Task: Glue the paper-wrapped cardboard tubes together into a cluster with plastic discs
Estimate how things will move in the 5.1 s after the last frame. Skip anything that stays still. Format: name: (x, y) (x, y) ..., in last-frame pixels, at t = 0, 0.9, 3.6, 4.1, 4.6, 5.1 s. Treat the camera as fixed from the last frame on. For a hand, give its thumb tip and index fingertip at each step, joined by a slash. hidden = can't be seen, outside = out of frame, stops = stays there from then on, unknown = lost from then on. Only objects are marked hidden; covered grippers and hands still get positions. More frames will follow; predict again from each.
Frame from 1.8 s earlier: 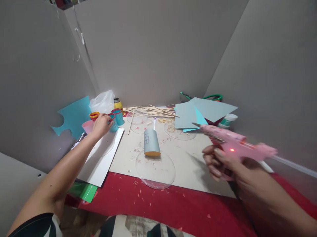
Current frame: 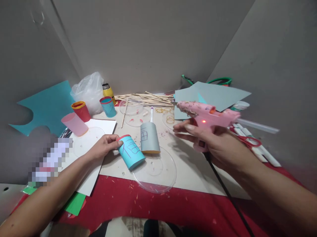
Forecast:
pink hot glue gun: (207, 120) (153, 118) hidden (199, 156) (262, 108) (157, 120)
blue tube with red rim: (131, 151) (129, 151) (131, 158) (134, 157) stops
left hand: (124, 142)/(120, 148) (125, 143)/(123, 147) (131, 171)/(128, 139) (133, 171)/(132, 138) (131, 165)/(132, 138) (131, 165)/(133, 139)
right hand: (183, 124)/(178, 126) (146, 130)/(137, 119) unknown

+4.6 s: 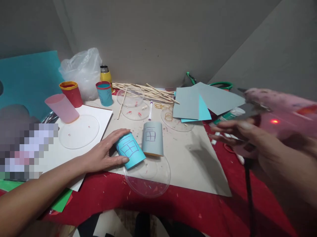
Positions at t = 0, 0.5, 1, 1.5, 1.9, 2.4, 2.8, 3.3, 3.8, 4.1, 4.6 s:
pink hot glue gun: (282, 115) (161, 115) stops
left hand: (127, 160)/(130, 131) (127, 161)/(131, 133) (126, 157)/(129, 132) (131, 174)/(130, 136) (130, 177)/(130, 137) (129, 174)/(129, 135) (130, 171)/(131, 135) (129, 176)/(129, 133) (131, 175)/(128, 131) stops
right hand: (234, 125)/(220, 124) (151, 125)/(156, 127) (152, 126)/(151, 124) (151, 126)/(145, 110) (150, 126)/(144, 111) (152, 126)/(144, 112) (153, 125)/(144, 111) (153, 126)/(145, 110) (153, 126)/(144, 112) (153, 127)/(144, 117) (153, 126)/(145, 115)

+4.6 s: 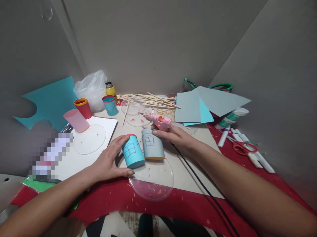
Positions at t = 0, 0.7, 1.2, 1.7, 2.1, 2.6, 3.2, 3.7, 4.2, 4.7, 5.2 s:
pink hot glue gun: (160, 122) (162, 122) (160, 123) (158, 123) (159, 123) (160, 123) (164, 118) (188, 143) (188, 159) (192, 165) (192, 165)
pink paper-wrapped tube: (76, 120) (76, 120) (76, 120) (76, 120) (76, 120) (76, 120) (76, 120) (79, 122) (104, 174) (137, 190) (131, 189)
left hand: (134, 174)/(131, 136) (130, 158)/(127, 136) (129, 159)/(129, 136) (130, 158)/(130, 136) (130, 158)/(129, 136) (129, 160)/(127, 135) (113, 141)/(115, 126) (78, 124)/(77, 116) (86, 194)/(91, 204) (126, 209)/(136, 214) (128, 212)/(135, 202)
right hand: (152, 131)/(146, 121) (152, 131)/(146, 118) (151, 132)/(146, 119) (152, 132)/(144, 116) (151, 132)/(144, 117) (150, 131)/(144, 118) (156, 126)/(154, 127) (185, 149)/(180, 143) (198, 167)/(196, 156) (159, 200)/(156, 196) (156, 185)/(155, 187)

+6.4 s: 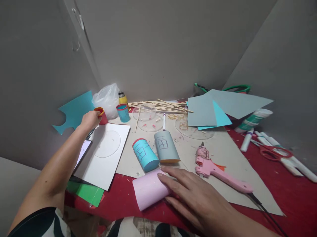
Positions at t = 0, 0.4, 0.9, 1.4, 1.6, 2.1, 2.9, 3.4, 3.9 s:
pink paper-wrapped tube: (151, 189) (162, 199) (162, 199) (164, 206) (156, 188) (152, 179) (153, 176) stops
red tube with yellow rim: (101, 116) (138, 141) (223, 192) (194, 182) (193, 182) (191, 179) (194, 176) (198, 175) (197, 175)
left hand: (100, 118)/(100, 118) (126, 152)/(124, 146) outside (154, 220)/(168, 190) (151, 203)/(156, 176) (150, 194)/(152, 169) (149, 192)/(149, 166) stops
right hand: (172, 191)/(158, 178) (201, 200)/(188, 172) (229, 179)/(202, 148) (193, 192)/(189, 155) (191, 189)/(185, 161) (191, 183)/(185, 161) (192, 179)/(185, 157) (194, 179)/(184, 159) (195, 181)/(183, 159)

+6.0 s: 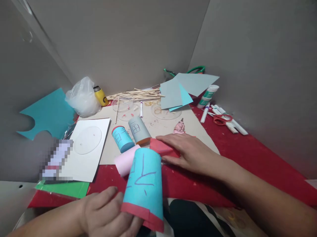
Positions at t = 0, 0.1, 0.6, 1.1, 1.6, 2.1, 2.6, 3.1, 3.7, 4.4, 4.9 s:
blue tube with red rim: (144, 188) (150, 190) (154, 185) (154, 185) (154, 185) (154, 185) (154, 185) (148, 184) (144, 179) stops
pink paper-wrapped tube: (127, 160) (127, 160) (127, 160) (133, 161) (127, 162) (127, 164) (125, 158) (122, 157) stops
red tube with yellow rim: (164, 149) (165, 149) (165, 150) (164, 150) (164, 148) (164, 148) (164, 149) (163, 149) (163, 149) (163, 149) (165, 118)
left hand: (133, 228)/(139, 219) (142, 230)/(147, 222) (147, 215)/(155, 208) (121, 174)/(131, 168) (115, 168)/(124, 162) (118, 163)/(123, 146) (116, 160)/(122, 147) (114, 158)/(122, 147) (115, 157)/(122, 148) (114, 156)/(121, 147) (103, 147)/(108, 136)
right hand: (162, 155)/(155, 140) (162, 155)/(155, 139) (161, 155)/(155, 139) (162, 156)/(155, 141) (163, 155)/(156, 141) (163, 154)/(156, 140) (175, 159)/(164, 145) (162, 173)/(152, 164) (162, 164)/(153, 158) (166, 156)/(156, 138) (163, 122)/(162, 109)

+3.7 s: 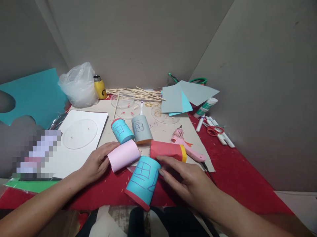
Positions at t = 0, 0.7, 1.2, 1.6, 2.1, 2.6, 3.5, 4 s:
blue tube with red rim: (122, 131) (122, 131) (122, 131) (123, 131) (110, 125) (94, 112) (86, 104) (86, 104)
blue tube with red rim: (143, 182) (142, 183) (142, 183) (142, 183) (142, 183) (139, 188) (157, 148) (111, 85)
red tube with yellow rim: (168, 152) (164, 153) (170, 121) (166, 128) stops
left hand: (111, 155)/(121, 146) (111, 155)/(119, 146) (100, 143)/(106, 132) (121, 122)/(118, 114) (106, 112)/(106, 110) (94, 110)/(99, 102) (157, 159)/(161, 138) (110, 93)/(105, 94)
right hand: (164, 169)/(154, 161) (165, 159)/(157, 140) (165, 124)/(165, 111) (139, 129)/(143, 110) (143, 125)/(145, 112) (151, 187)/(131, 175) (156, 165)/(147, 132) (167, 135)/(165, 114)

